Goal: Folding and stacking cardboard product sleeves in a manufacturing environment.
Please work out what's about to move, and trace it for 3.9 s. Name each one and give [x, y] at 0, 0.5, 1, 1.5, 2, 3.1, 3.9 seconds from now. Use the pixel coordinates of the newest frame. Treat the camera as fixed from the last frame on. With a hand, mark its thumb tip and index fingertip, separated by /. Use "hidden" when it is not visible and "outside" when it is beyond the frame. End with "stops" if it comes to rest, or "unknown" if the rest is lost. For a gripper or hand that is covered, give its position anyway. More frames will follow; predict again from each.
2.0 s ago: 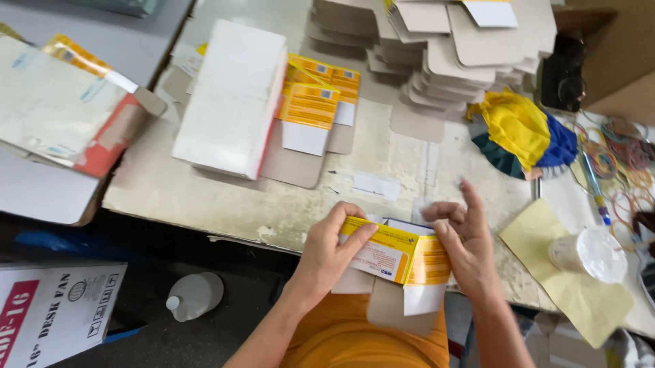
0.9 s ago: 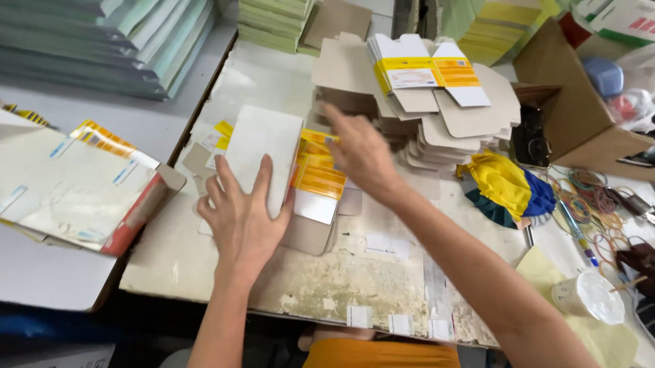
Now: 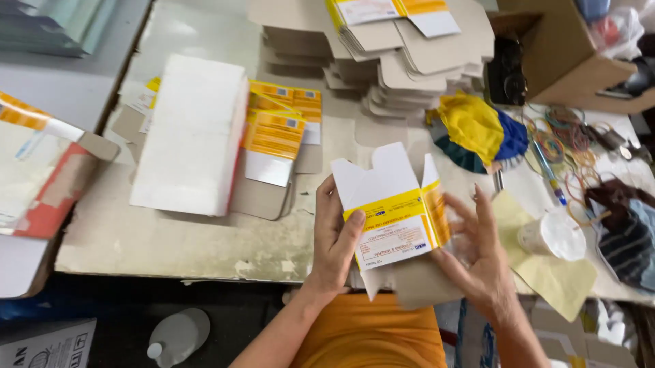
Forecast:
yellow and white cardboard sleeve: [394, 225] [392, 254] [378, 262] [378, 259] [376, 256] [395, 271] [379, 280]
left hand: [362, 214]/[361, 181] [371, 227]/[365, 251] [352, 240]/[333, 194] [369, 262]/[344, 222] [372, 267]/[344, 224] [378, 257]/[385, 235] [350, 249]/[337, 245]
right hand: [439, 251]/[482, 185] [436, 219]/[438, 193] [404, 245]/[449, 193] [432, 221]/[434, 198] [439, 220]/[414, 209] [428, 240]/[457, 208] [403, 230]/[412, 197]

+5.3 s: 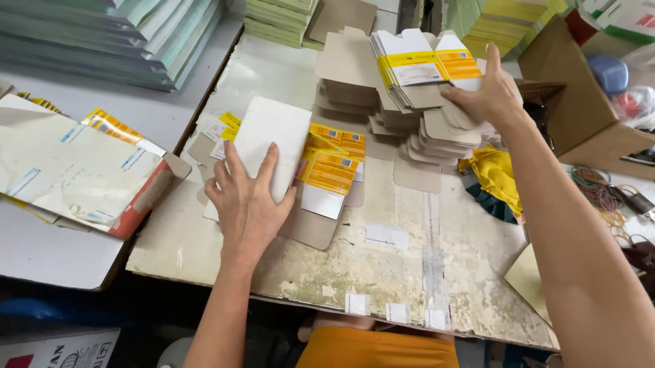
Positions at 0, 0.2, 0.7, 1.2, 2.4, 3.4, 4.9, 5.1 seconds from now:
yellow and white cardboard sleeve: [435, 70] [454, 69] [439, 265] [409, 285] [415, 286] [417, 288] [408, 307] [384, 257]
left hand: [292, 191]/[272, 150] [295, 193]/[271, 150] [412, 244]/[415, 232] [392, 253]/[395, 252] [404, 291]/[389, 249] [405, 292]/[386, 268] [383, 280]/[372, 274] [346, 232]/[320, 194]
right hand: [441, 94]/[492, 40] [471, 94]/[525, 43] [479, 302]/[510, 252] [449, 258]/[465, 228] [498, 268]/[488, 244] [429, 263]/[399, 237] [436, 272]/[446, 234] [409, 232]/[428, 181]

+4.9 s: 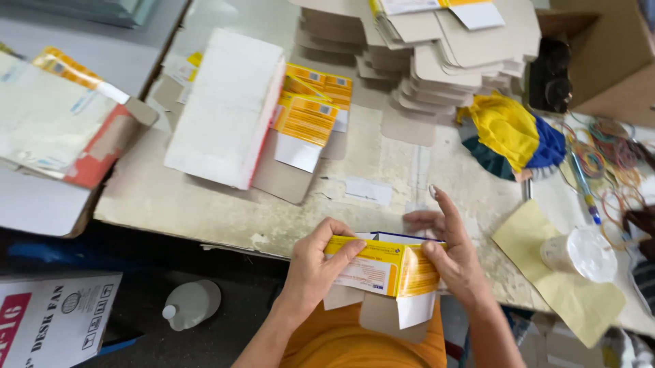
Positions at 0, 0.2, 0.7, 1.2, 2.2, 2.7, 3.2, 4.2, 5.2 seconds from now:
white box with red edge: [226, 108] [226, 108] [210, 108] [230, 111] [221, 100] stops
yellow and white cardboard sleeve: [387, 271] [357, 220] [298, 107] [297, 126] stops
yellow and white cardboard sleeve: [442, 5] [442, 5] [442, 5] outside [418, 252] [391, 252] [386, 242] [396, 253] [391, 263]
left hand: [360, 244]/[350, 236] [314, 192]/[284, 149] [227, 126]/[195, 73] [264, 149]/[236, 98] [407, 229]/[408, 230] [363, 231]/[353, 193] [360, 223]/[356, 179] [383, 256]/[366, 209] [375, 241]/[379, 217]
right hand: [421, 234]/[435, 193] [393, 191]/[417, 133] [328, 88]/[341, 44] [429, 22]/outside [461, 236]/[480, 204] [421, 240]/[463, 199] [564, 254]/[557, 224] [468, 237]/[444, 217] [426, 235]/[445, 202]

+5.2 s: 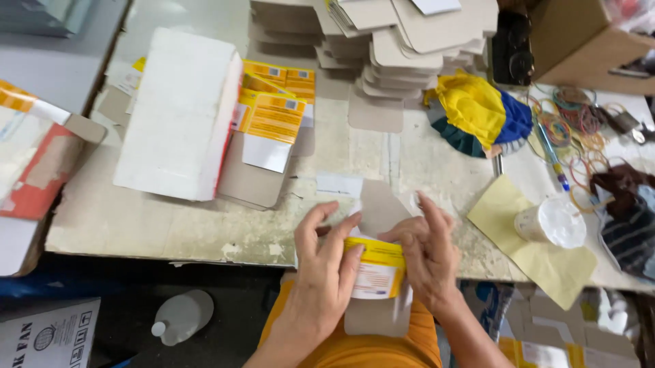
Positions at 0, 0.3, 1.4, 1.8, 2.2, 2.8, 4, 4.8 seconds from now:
yellow and white cardboard sleeve: [376, 268] [382, 273] [260, 103] [257, 130] stops
yellow and white cardboard sleeve: outside outside outside outside outside [400, 243] [374, 236] [382, 235]
left hand: [356, 248]/[358, 222] [342, 250]/[348, 246] [179, 122]/[153, 70] [231, 147]/[189, 93] [236, 155]/[202, 112] [379, 214]/[374, 234] [345, 235]/[339, 202] [361, 233]/[351, 197]
right hand: [410, 233]/[425, 198] [448, 216]/[472, 186] [287, 87]/[294, 37] [385, 5]/outside [446, 45]/outside [441, 220]/[456, 183] [583, 237]/[556, 210] [442, 209]/[434, 189]

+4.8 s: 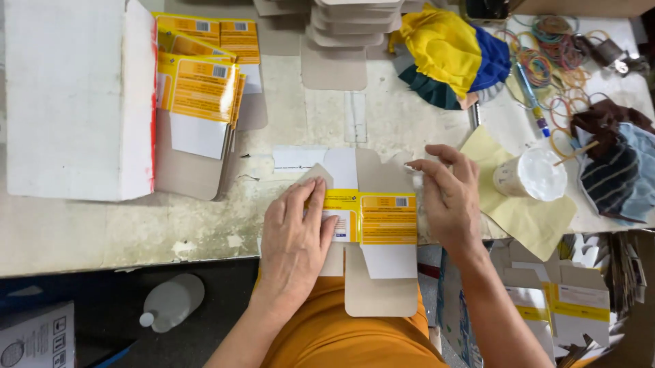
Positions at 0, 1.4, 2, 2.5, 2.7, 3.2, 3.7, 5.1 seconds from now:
white box with red edge: [80, 97] [80, 97] [80, 97] [80, 97] [92, 84] [104, 76] [93, 91] [93, 91]
yellow and white cardboard sleeve: [358, 223] [351, 229] [362, 262] [302, 207] [260, 115] [198, 107] [210, 106] [210, 106]
yellow and white cardboard sleeve: outside outside outside outside outside outside outside [352, 208]
left hand: [336, 220]/[320, 181] [322, 225]/[324, 215] [319, 235]/[326, 231] [228, 183]/[193, 143] [160, 130]/[18, 56] [153, 133]/[75, 54] [224, 156]/[203, 108] [317, 197]/[304, 148]
right hand: [425, 184]/[415, 162] [383, 205]/[434, 162] [415, 195]/[437, 150] [335, 166]/[350, 82] [293, 83]/outside [220, 46]/outside outside [384, 188]/[427, 130]

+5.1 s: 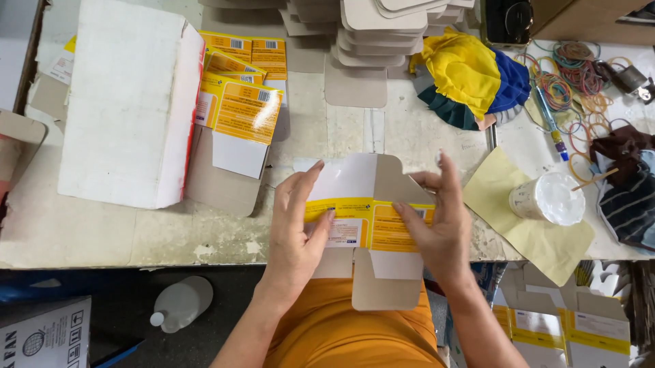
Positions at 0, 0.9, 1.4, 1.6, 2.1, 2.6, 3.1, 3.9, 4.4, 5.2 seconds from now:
yellow and white cardboard sleeve: [366, 227] [363, 229] [359, 237] [361, 236] [379, 270] [321, 217] [227, 123] [220, 106] stops
yellow and white cardboard sleeve: hidden hidden hidden hidden hidden outside outside [376, 7] [372, 248] [375, 240]
left hand: [332, 215]/[321, 168] [348, 234]/[323, 204] [325, 227]/[314, 214] [334, 234]/[338, 215] [344, 243]/[347, 240] [263, 203]/[229, 167] [127, 136]/[18, 49] [237, 170]/[199, 117] [348, 206]/[357, 212] [328, 226]/[306, 175]
right hand: [397, 207]/[440, 153] [409, 193]/[383, 178] [380, 219]/[399, 171] [394, 211]/[447, 164] [434, 205]/[469, 161] [353, 184]/[373, 108] [244, 93]/[251, 16] [438, 59]/outside [441, 220]/[454, 180] [393, 217]/[427, 162]

